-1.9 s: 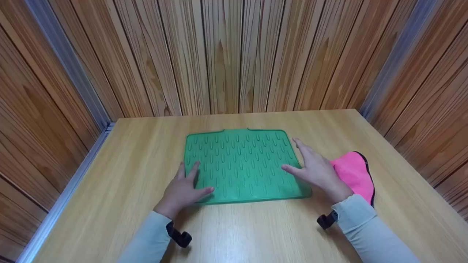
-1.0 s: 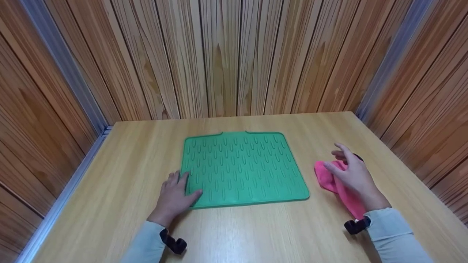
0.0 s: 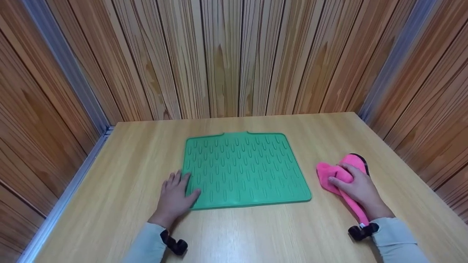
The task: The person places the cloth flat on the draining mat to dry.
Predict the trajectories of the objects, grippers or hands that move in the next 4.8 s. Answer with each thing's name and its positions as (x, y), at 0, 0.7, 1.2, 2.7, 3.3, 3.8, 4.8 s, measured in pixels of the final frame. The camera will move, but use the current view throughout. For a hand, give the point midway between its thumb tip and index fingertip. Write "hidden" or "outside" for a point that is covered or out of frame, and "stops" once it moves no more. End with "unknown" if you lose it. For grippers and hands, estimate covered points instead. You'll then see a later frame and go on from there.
pink cloth with black trim: (343, 182) (342, 181) (341, 181) (333, 172) (325, 166) (311, 161) (286, 157)
right hand: (336, 172) (337, 172) (338, 170) (337, 150) (330, 143) (319, 138) (295, 134)

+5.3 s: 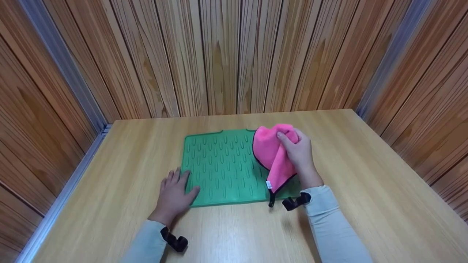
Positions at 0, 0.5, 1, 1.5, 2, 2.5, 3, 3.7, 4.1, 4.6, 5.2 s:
pink cloth with black trim: (275, 154) (264, 157) (256, 158) (251, 163) (247, 166) (246, 169) (247, 167) stops
right hand: (283, 132) (272, 134) (263, 135) (255, 141) (253, 147) (251, 152) (255, 147) (269, 152) (273, 159) (273, 165) (271, 170)

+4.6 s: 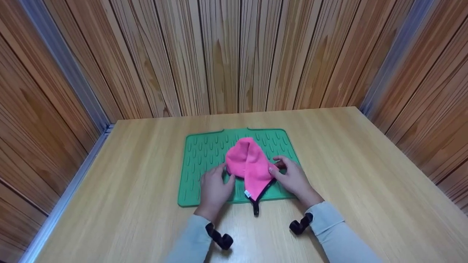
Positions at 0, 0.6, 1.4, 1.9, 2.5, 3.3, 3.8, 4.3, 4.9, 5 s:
left hand: (232, 169) (239, 170) (230, 171) (220, 170) (210, 169) (213, 170) (218, 172) stops
right hand: (275, 164) (272, 169) (276, 166) (281, 161) (287, 158) (288, 159) (285, 173) (280, 180) stops

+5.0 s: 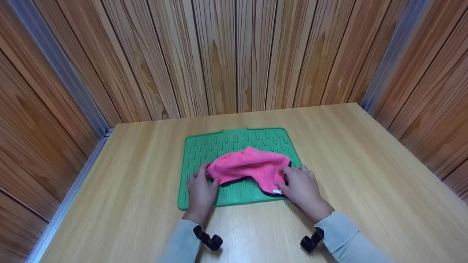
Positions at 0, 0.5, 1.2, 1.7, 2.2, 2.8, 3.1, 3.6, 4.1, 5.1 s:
left hand: (217, 171) (218, 170) (213, 167) (213, 171) (217, 170) (220, 171) (219, 171) (214, 177) (214, 181) (219, 168)
right hand: (282, 180) (282, 176) (283, 176) (290, 172) (288, 168) (286, 169) (287, 170) (291, 171) (289, 172) (283, 155)

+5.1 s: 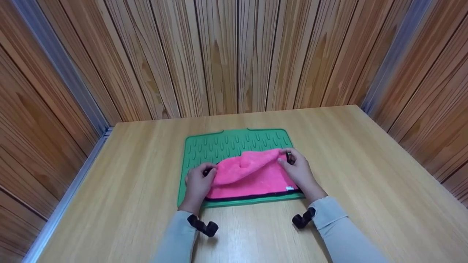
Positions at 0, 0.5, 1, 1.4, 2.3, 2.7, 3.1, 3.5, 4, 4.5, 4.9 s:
left hand: (219, 168) (213, 168) (202, 167) (201, 166) (212, 165) (207, 165) (200, 163) (204, 167) (207, 169) (201, 163) (202, 166)
right hand: (283, 157) (287, 158) (291, 157) (292, 155) (286, 155) (291, 153) (293, 151) (291, 155) stops

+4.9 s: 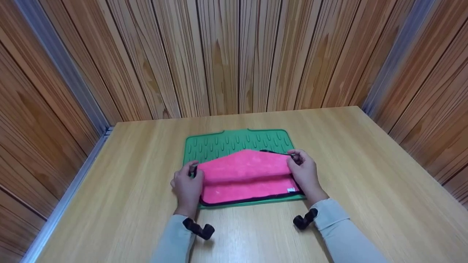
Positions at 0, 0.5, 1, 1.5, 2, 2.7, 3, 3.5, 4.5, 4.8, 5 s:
left hand: (203, 166) (207, 171) (204, 165) (205, 169) (210, 172) (203, 166) (208, 174) (210, 173) (205, 172) stops
right hand: (291, 157) (286, 161) (288, 157) (290, 161) (283, 164) (292, 156) (288, 161) (283, 163) (285, 163) (285, 163) (285, 159)

